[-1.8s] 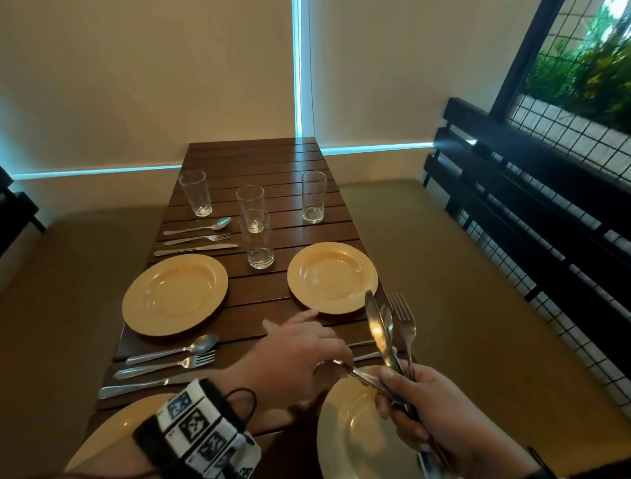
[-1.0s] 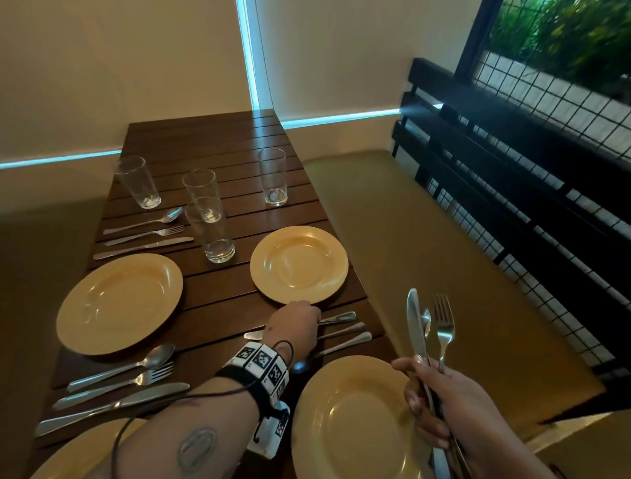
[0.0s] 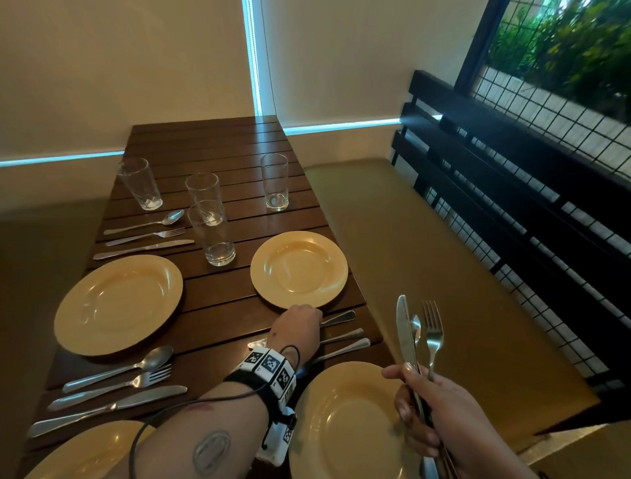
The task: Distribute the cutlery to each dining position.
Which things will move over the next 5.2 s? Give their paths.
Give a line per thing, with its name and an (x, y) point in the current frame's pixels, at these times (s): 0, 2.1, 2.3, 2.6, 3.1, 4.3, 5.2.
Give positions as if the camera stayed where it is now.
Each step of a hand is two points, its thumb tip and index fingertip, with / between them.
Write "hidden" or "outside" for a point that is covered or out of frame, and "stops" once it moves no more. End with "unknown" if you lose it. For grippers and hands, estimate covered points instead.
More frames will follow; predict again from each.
silver spoon: (417, 341) (316, 340) hidden hidden hidden hidden (277, 226)
silver fork: (432, 367) (339, 331) hidden hidden hidden hidden (324, 286)
silver table knife: (414, 380) (315, 336) hidden hidden hidden hidden (302, 305)
left hand: (311, 323)/(316, 322) (263, 398)/(281, 396) unknown
right hand: (403, 367)/(382, 378) (307, 355)/(296, 368) unknown

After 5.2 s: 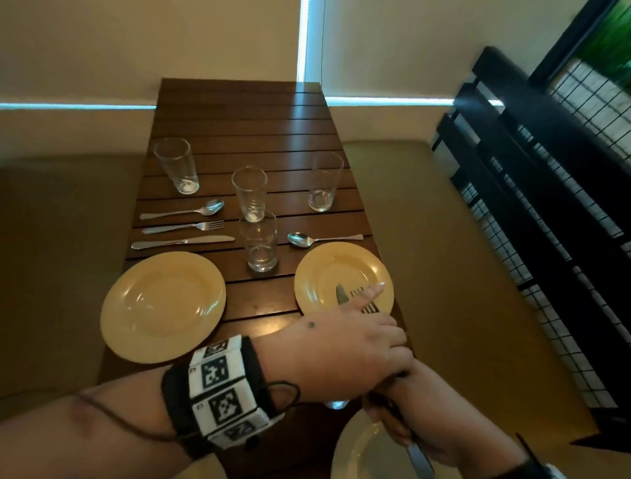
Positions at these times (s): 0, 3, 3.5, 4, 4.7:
silver fork: (375, 321) (327, 229) stops
silver table knife: (380, 385) hidden (363, 314) hidden hidden

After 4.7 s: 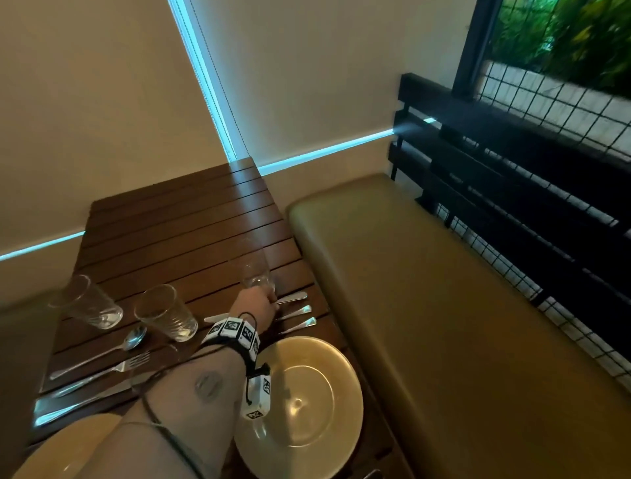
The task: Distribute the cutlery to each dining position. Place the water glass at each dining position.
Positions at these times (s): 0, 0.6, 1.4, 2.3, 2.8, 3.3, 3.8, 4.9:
ribbed clear drinking glass: (168, 314) (168, 314) (168, 314) (168, 314) (172, 313) (155, 333) outside outside
smooth clear drinking glass: (158, 371) (158, 371) (158, 371) (158, 371) (153, 390) (162, 406) outside outside

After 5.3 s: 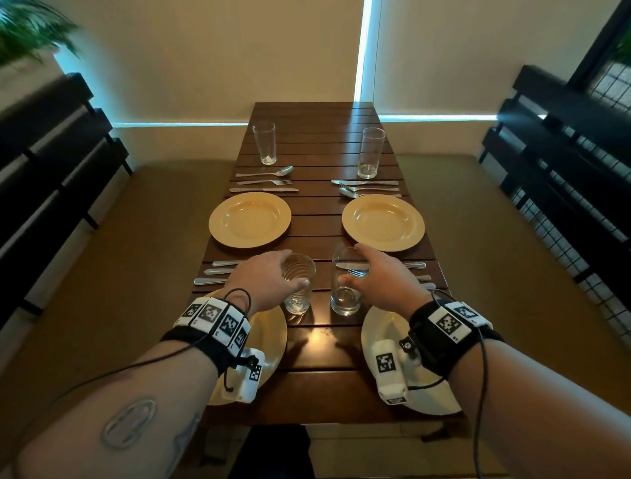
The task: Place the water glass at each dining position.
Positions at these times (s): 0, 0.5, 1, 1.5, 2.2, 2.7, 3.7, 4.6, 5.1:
ribbed clear drinking glass: (266, 143) (266, 143) (266, 143) (266, 143) (269, 139) (291, 145) (301, 229) stops
smooth clear drinking glass: (371, 153) (371, 153) (371, 153) (371, 153) (368, 150) (342, 154) (341, 225) stops
left hand: (309, 278)/(290, 248) (312, 280)/(294, 249) (289, 247)/(274, 227) (268, 138)/(256, 122) (273, 141)/(266, 120) (294, 159)/(291, 128) (309, 229)/(309, 198) stops
right hand: (339, 277)/(356, 242) (339, 277)/(357, 242) (358, 240)/(373, 210) (364, 132)/(379, 117) (364, 145)/(367, 133) (343, 150)/(342, 125) (340, 218)/(339, 190) stops

